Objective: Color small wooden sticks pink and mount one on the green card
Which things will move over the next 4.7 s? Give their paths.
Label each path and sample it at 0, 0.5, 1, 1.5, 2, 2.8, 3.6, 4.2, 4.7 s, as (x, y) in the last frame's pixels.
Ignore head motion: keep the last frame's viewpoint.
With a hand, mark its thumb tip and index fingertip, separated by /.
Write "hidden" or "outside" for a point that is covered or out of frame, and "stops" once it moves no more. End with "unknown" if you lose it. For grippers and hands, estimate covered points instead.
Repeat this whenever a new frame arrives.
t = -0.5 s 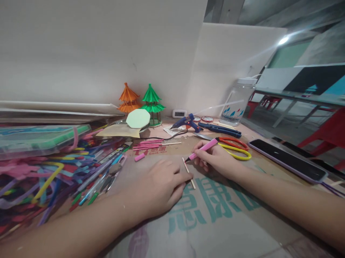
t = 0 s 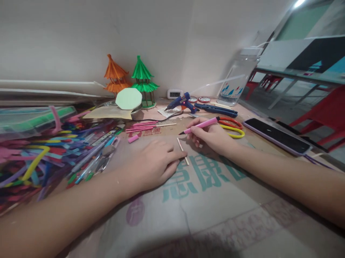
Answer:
right hand: (187, 128)/(188, 129) (186, 131)/(188, 133) (187, 132)/(188, 134) (186, 133)/(189, 136) (186, 129)/(189, 133) (186, 131)/(189, 134) (186, 129)/(187, 133) (187, 135)/(191, 138) (186, 129)/(188, 132)

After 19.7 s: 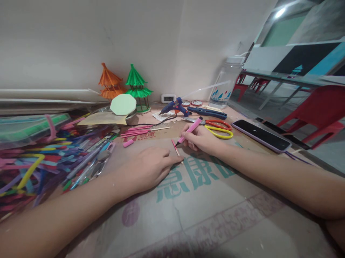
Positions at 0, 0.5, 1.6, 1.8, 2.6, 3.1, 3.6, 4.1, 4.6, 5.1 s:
pink marker: (189, 131) (191, 129) (192, 134) (192, 136) (191, 136) (189, 137) (191, 143) stops
left hand: (171, 165)/(181, 161) (171, 165)/(182, 161) (167, 156)/(175, 148) stops
right hand: (180, 134)/(183, 137) (181, 131)/(178, 134) (180, 136)/(184, 139) (179, 141)/(182, 142) (178, 142)/(181, 144) (176, 142)/(179, 145) (178, 153)/(183, 154) (179, 143)/(178, 145) (178, 145)/(183, 147) (178, 147)/(182, 148)

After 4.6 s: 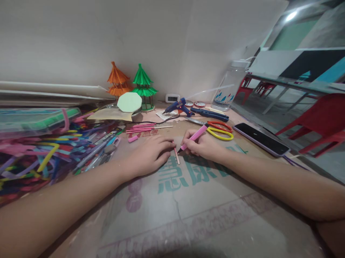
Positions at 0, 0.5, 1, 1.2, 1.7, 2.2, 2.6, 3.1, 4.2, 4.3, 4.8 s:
right hand: (180, 144)/(185, 145) (180, 145)/(183, 147) (182, 151)/(185, 152) (182, 153)/(185, 153) (182, 141)/(178, 145) (177, 145)/(186, 145) (176, 146)/(185, 146) (177, 153)/(186, 150) (179, 141)/(183, 145) (178, 141)/(182, 145) (179, 144)/(183, 147)

